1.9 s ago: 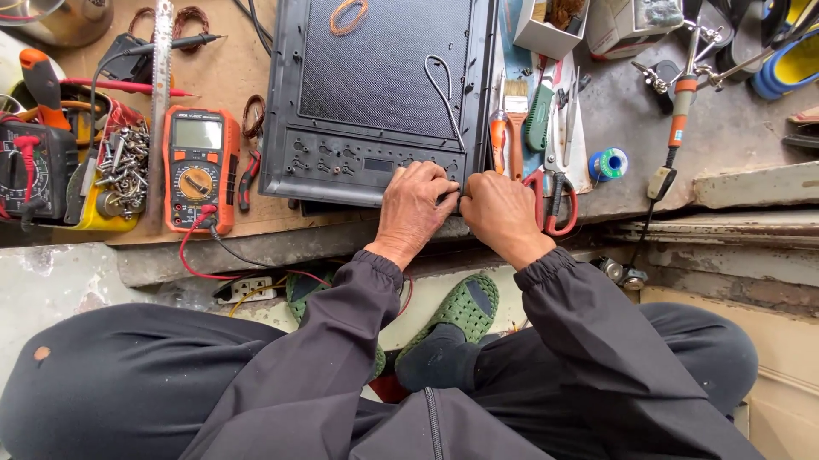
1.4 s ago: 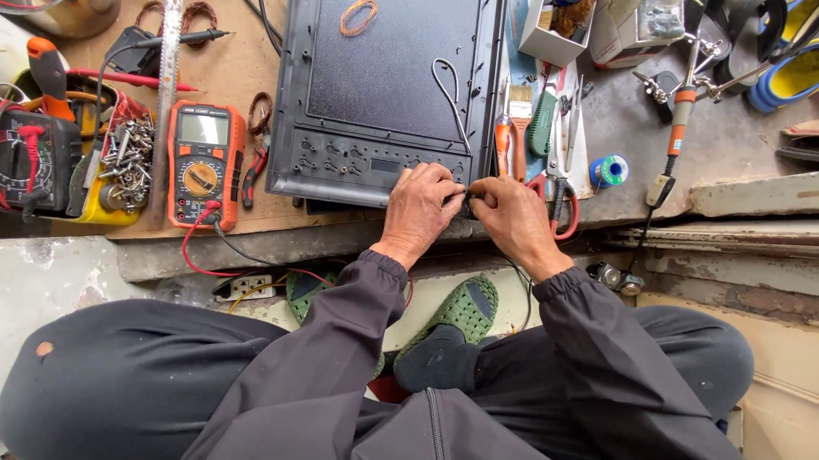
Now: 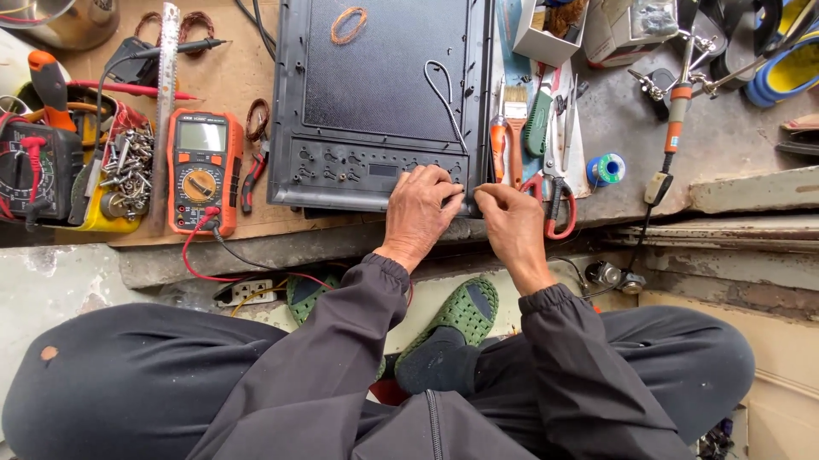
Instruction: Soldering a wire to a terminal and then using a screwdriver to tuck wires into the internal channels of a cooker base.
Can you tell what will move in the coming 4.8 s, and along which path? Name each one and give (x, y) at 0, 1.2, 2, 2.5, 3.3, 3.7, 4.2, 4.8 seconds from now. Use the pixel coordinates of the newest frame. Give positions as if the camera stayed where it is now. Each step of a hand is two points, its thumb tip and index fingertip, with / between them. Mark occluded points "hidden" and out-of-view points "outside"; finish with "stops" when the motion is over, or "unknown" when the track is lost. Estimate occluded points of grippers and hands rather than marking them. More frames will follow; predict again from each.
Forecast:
thin copper wire strand: (470, 193) (467, 186) (457, 189) (456, 190) (452, 186) (450, 188) hidden hidden
left hand: (458, 195)/(461, 192) (459, 192)/(467, 178) (451, 192)/(445, 190) (444, 206)/(458, 180) (439, 195)/(446, 175) (436, 190)/(438, 182) (436, 201)/(439, 184) (442, 179)/(441, 176)
right hand: (477, 198)/(475, 190) (470, 202)/(466, 185) (460, 200)/(459, 187) stops

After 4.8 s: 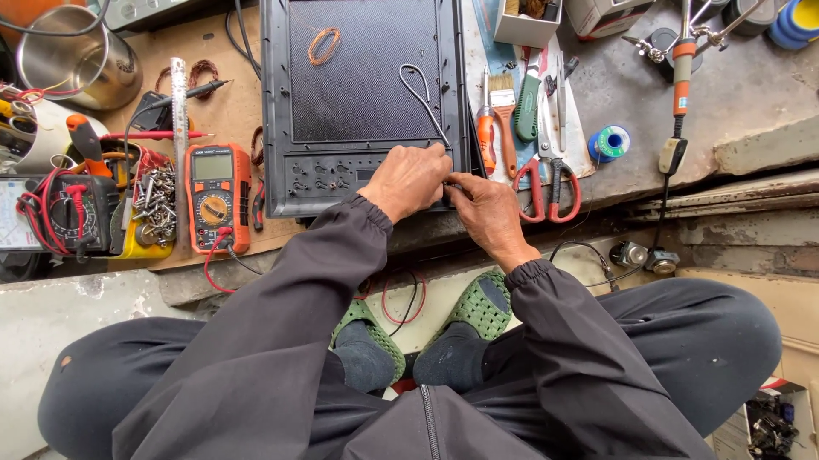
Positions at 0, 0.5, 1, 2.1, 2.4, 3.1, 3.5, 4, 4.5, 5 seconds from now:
thin copper wire strand: hidden hidden (443, 181) hidden hidden hidden (441, 189) (440, 193) stops
left hand: (435, 177)/(434, 174) (414, 208)/(413, 212) (435, 187)/(437, 173) (428, 195)/(438, 185) (444, 187)/(444, 180) (434, 193)/(436, 195) stops
right hand: (450, 191)/(445, 178) (448, 189)/(447, 177) (447, 191)/(446, 178) (445, 192)/(445, 180) (445, 190)/(444, 182) (446, 196)/(445, 187) (447, 198)/(447, 183) (435, 197)/(441, 205) (443, 202)/(441, 205) (451, 203)/(448, 204)

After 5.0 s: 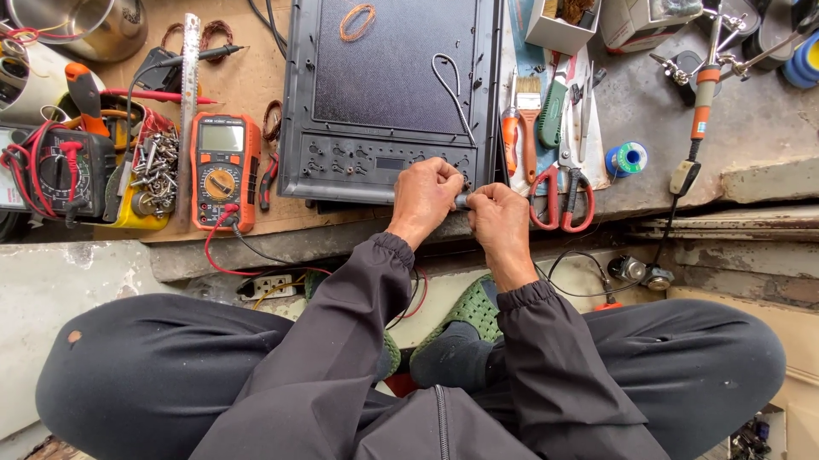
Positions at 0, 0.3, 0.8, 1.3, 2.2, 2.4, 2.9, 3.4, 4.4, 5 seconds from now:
thin copper wire strand: (465, 192) (466, 192) (465, 185) (465, 187) (467, 187) (466, 185) (480, 192) (466, 187) (467, 189) (456, 178)
right hand: (473, 198)/(469, 199) (475, 198)/(470, 198) (467, 189)/(466, 195) (467, 197)/(463, 201) (472, 196)/(464, 192) (490, 168)/(480, 162) (509, 191)/(505, 200) (471, 193)/(473, 192) (477, 196)/(478, 199) (465, 179)/(476, 181)

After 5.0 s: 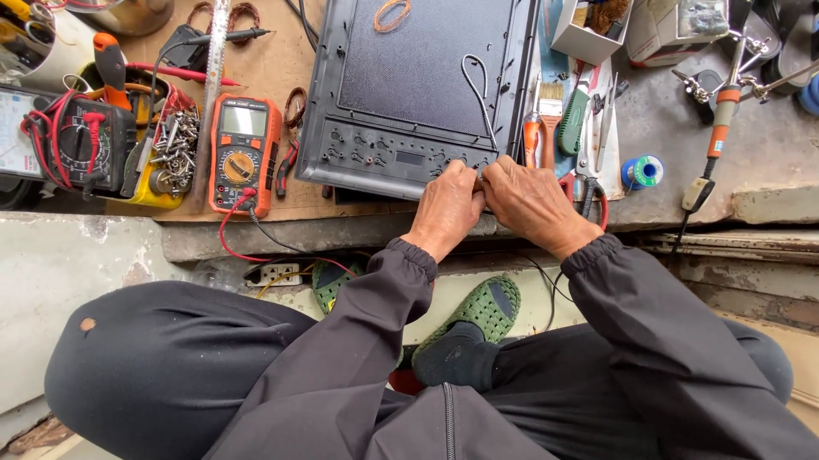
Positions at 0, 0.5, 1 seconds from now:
black plastic cooker cover: (415, 89) (423, 81) (430, 81)
thin copper wire strand: (480, 180) (511, 190) (497, 188)
left hand: (478, 193)/(473, 193) (481, 197)/(493, 167) (482, 190)/(480, 184)
right hand: (489, 182)/(500, 185) (538, 195)/(533, 194) (521, 190)/(499, 196)

